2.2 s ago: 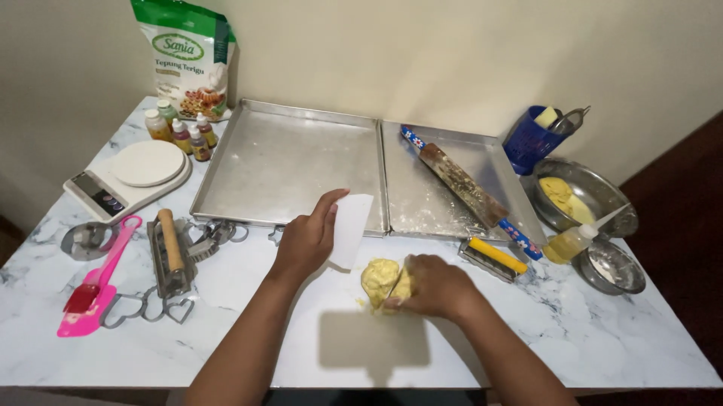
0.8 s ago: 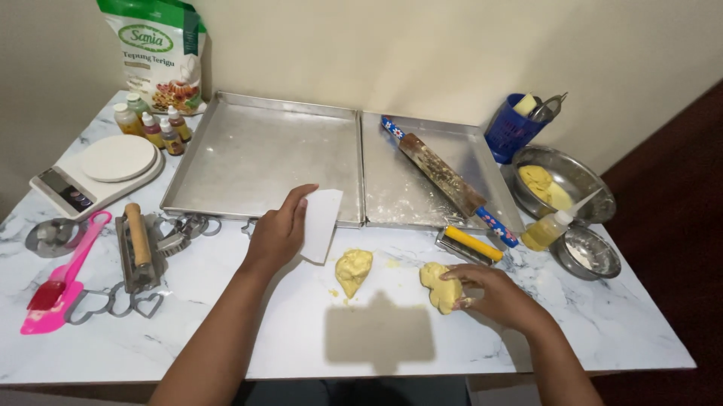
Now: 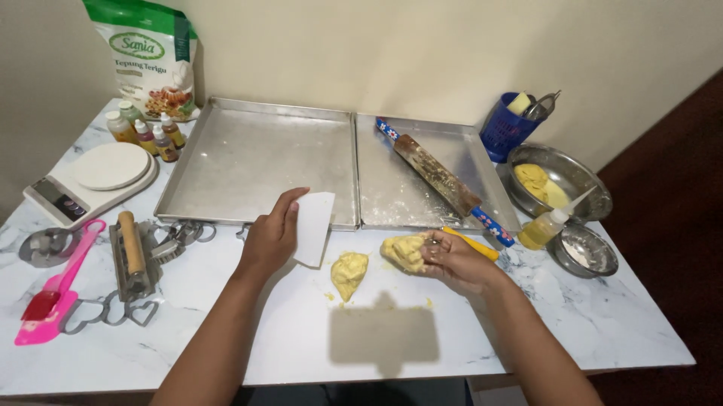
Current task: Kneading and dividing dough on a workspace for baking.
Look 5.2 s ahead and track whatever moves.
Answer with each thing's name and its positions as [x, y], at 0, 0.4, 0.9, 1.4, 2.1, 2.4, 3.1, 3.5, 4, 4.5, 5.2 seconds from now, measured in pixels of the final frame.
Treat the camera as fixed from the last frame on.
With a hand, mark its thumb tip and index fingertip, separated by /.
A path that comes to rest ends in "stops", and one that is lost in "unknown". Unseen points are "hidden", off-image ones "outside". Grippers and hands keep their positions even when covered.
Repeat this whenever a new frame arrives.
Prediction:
white plastic dough scraper: [313, 229] [314, 229] [305, 230] [337, 249] [359, 260] [289, 204] hidden hidden hidden [182, 265] [182, 265]
yellow dough piece: [407, 254] [403, 265] [388, 273] [394, 275] [394, 275] [391, 274] [377, 268] [369, 266] [364, 262] stops
left hand: [295, 203]/[304, 188] [297, 205]/[307, 190] [292, 208]/[298, 185] [331, 243]/[340, 210] [350, 261]/[365, 232] [284, 215]/[273, 178] [181, 255]/[201, 230] [174, 251]/[200, 220] [239, 223]/[243, 194] [289, 214]/[290, 179] [283, 211]/[279, 175]
right hand: [424, 249]/[419, 239] [409, 271]/[412, 247] [387, 301]/[380, 256] [388, 250]/[393, 230] [394, 241]/[404, 212] [400, 286]/[394, 246] [386, 289]/[381, 258] [393, 284]/[385, 260] [394, 263]/[393, 220] [351, 286]/[334, 281] [363, 287]/[346, 281]

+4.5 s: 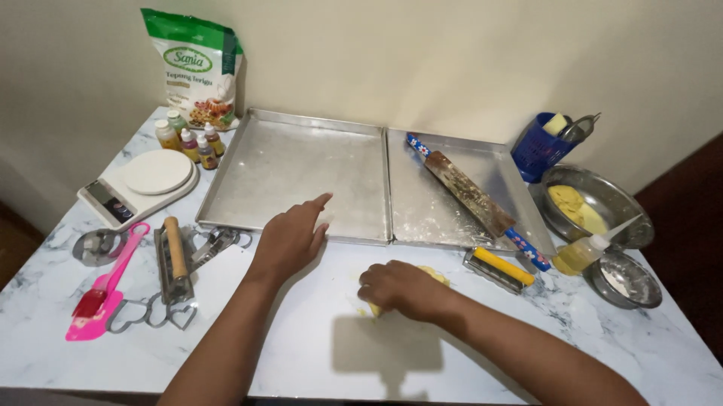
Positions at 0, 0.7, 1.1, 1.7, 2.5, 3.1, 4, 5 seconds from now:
yellow dough piece: [374, 293] [376, 293] [397, 261] [412, 259] [357, 268] [384, 270] [356, 277] [342, 267]
left hand: [324, 228]/[326, 195] [318, 225]/[316, 190] [316, 224]/[312, 190] stops
right hand: [380, 304]/[364, 298] [393, 305]/[375, 299] [401, 272]/[396, 263] [412, 270]/[414, 238] [357, 278]/[351, 265] [400, 263]/[383, 247] [373, 287]/[361, 260] [348, 261]/[345, 257]

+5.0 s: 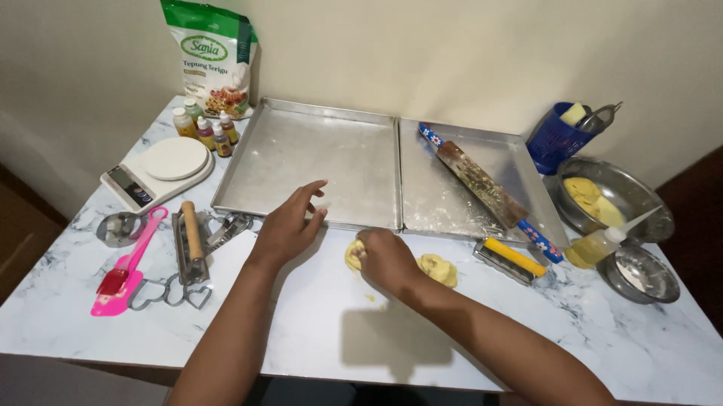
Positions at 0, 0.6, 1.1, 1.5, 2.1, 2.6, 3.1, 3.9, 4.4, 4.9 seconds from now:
yellow dough piece: [356, 255] [360, 277] [368, 282] [365, 291] [373, 299] [368, 275] [392, 287] [362, 277] [374, 282] [366, 278]
right hand: [359, 250]/[357, 246] [376, 297]/[350, 279] [374, 283]/[349, 265] [382, 303]/[372, 290] [392, 306]/[345, 289] [371, 278]/[360, 264] [399, 298]/[382, 267] [370, 276]/[365, 268] [383, 272]/[358, 244] [373, 271]/[358, 260]

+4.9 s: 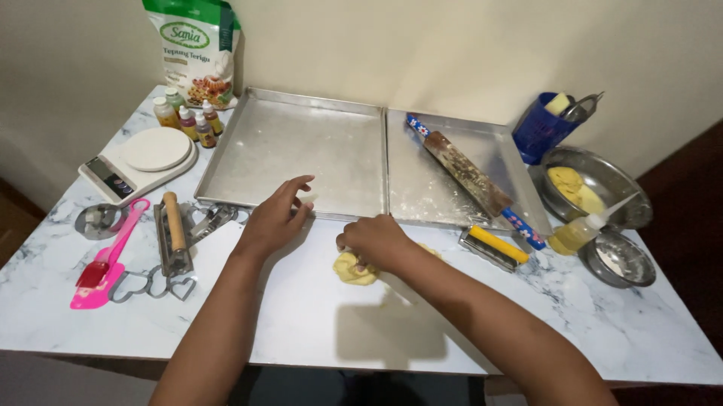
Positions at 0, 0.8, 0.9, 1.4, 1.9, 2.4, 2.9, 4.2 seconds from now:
yellow dough piece: [354, 268] [349, 269] [354, 269] [398, 296] [362, 275] [389, 230] [355, 262] [360, 272]
left hand: [312, 207]/[310, 178] [310, 206]/[310, 178] [310, 205]/[310, 178] [312, 206]/[313, 179] [312, 206]/[313, 181] [311, 205]/[312, 180] [310, 206]/[311, 180] [326, 218]/[322, 195]
right hand: [361, 261]/[346, 250] [356, 279]/[344, 267] [362, 280]/[350, 265] [424, 315]/[388, 299] [374, 284]/[363, 274] [396, 240]/[394, 220] [367, 260]/[359, 257] [618, 263]/[608, 251]

